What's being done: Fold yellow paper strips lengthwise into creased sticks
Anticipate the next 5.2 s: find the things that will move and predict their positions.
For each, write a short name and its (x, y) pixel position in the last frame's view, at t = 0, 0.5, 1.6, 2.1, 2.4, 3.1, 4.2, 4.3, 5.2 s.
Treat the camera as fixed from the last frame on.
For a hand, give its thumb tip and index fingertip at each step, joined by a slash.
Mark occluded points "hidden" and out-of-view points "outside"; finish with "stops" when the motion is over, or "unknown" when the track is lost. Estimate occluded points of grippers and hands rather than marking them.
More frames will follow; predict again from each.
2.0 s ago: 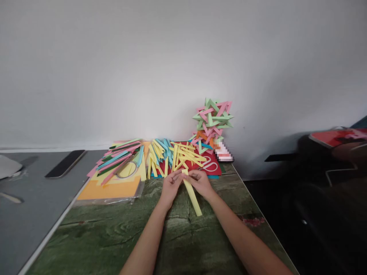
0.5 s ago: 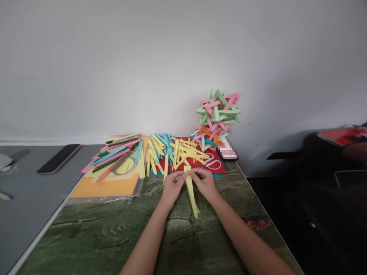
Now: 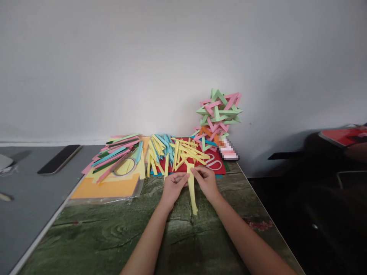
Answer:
yellow paper strip: (192, 189) (191, 188) (191, 183) (190, 178) (189, 177) (190, 171) (187, 165) (189, 162) (178, 161)

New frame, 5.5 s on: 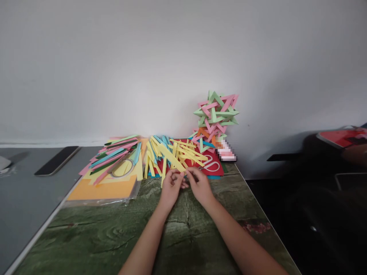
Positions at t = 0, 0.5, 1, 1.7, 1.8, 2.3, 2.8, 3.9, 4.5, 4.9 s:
yellow paper strip: (173, 160) (175, 172) (188, 169) (190, 168) (190, 167) (191, 169) (192, 168) stops
left hand: (185, 174)/(182, 173) (181, 172)/(177, 168) (178, 170)/(178, 169) (179, 172)/(182, 170) (182, 173)/(183, 169) (181, 174)/(182, 170) (183, 175)/(185, 171) (178, 172)/(183, 171) (178, 171)/(183, 170) (184, 174)/(184, 171)
right hand: (188, 173)/(184, 173) (191, 171)/(193, 162) (202, 166)/(205, 158) (184, 179)/(181, 177) (185, 177)/(183, 175) (184, 177)/(183, 175) (186, 175)/(187, 174) (188, 175)/(191, 176) (188, 172)/(187, 176) (186, 172)/(187, 177)

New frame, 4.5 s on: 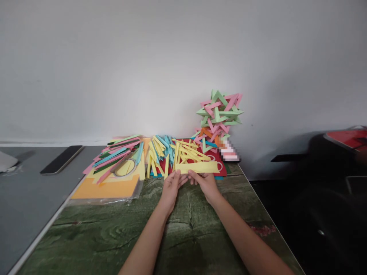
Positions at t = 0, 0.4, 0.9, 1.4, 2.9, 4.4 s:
yellow paper strip: (197, 167) (196, 169) (192, 165) (191, 165) (189, 166) (183, 172)
right hand: (190, 172)/(190, 176) (189, 173)/(190, 177) (193, 169)/(192, 168) (195, 168)/(196, 167) stops

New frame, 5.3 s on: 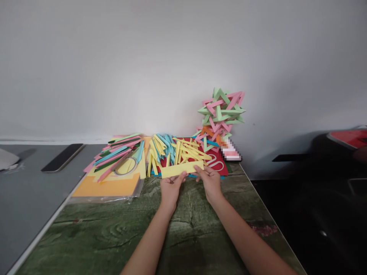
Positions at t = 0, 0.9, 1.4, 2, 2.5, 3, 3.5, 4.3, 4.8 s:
yellow paper strip: (182, 169) (182, 170) (181, 167) (186, 167) (190, 168) (188, 164) (195, 176) (195, 169) (194, 169)
left hand: (186, 173)/(184, 170) (185, 172)/(184, 171) (180, 169)/(183, 170) (184, 172)/(186, 170) (185, 172)/(188, 171) (173, 168)/(178, 167) (177, 169)/(182, 179) (178, 169)/(182, 168) (179, 171)/(181, 171)
right hand: (196, 167)/(196, 167) (192, 172)/(191, 168) (200, 165)/(194, 167) (193, 169)/(192, 168) (192, 171)/(194, 165) (208, 163)/(201, 167) (191, 174)/(194, 158) (199, 173)/(193, 173) (186, 178)/(182, 176)

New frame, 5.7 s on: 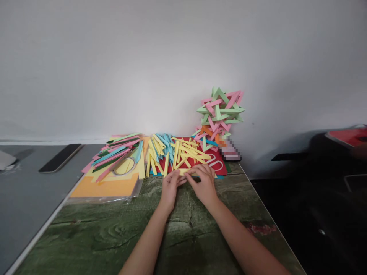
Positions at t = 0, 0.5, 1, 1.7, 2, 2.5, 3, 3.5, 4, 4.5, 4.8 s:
left hand: (181, 171)/(182, 173) (185, 173)/(188, 172) (184, 171)/(188, 171) (182, 171)/(183, 166) (184, 172)/(186, 168) (183, 170)/(186, 170) (184, 171)/(187, 170) (185, 172)/(187, 170) (187, 174)/(188, 171) (188, 175)/(190, 174) (190, 176)/(191, 176)
right hand: (187, 175)/(188, 175) (189, 173)/(190, 175) (189, 172)/(192, 174) (185, 176)/(186, 178) (190, 170)/(192, 175) (189, 171)/(192, 176) (192, 169)/(195, 178) stops

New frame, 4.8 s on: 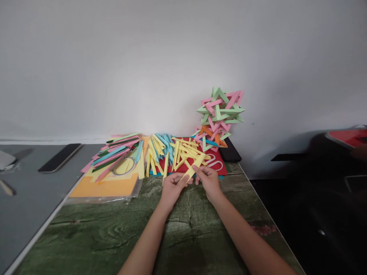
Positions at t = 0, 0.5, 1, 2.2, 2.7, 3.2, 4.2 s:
yellow paper strip: (192, 170) (190, 175) (188, 183) (188, 188) (196, 174) (196, 168) (196, 168)
left hand: (190, 176)/(191, 176) (191, 178)/(192, 179) (193, 179)/(193, 182) (193, 180)/(194, 185) (194, 179)/(194, 182) (186, 172)/(190, 175) (183, 172)/(188, 173)
right hand: (194, 168)/(196, 177) (195, 167)/(196, 177) (193, 169)/(195, 178) (197, 167)/(197, 177) (210, 163)/(208, 172) unknown

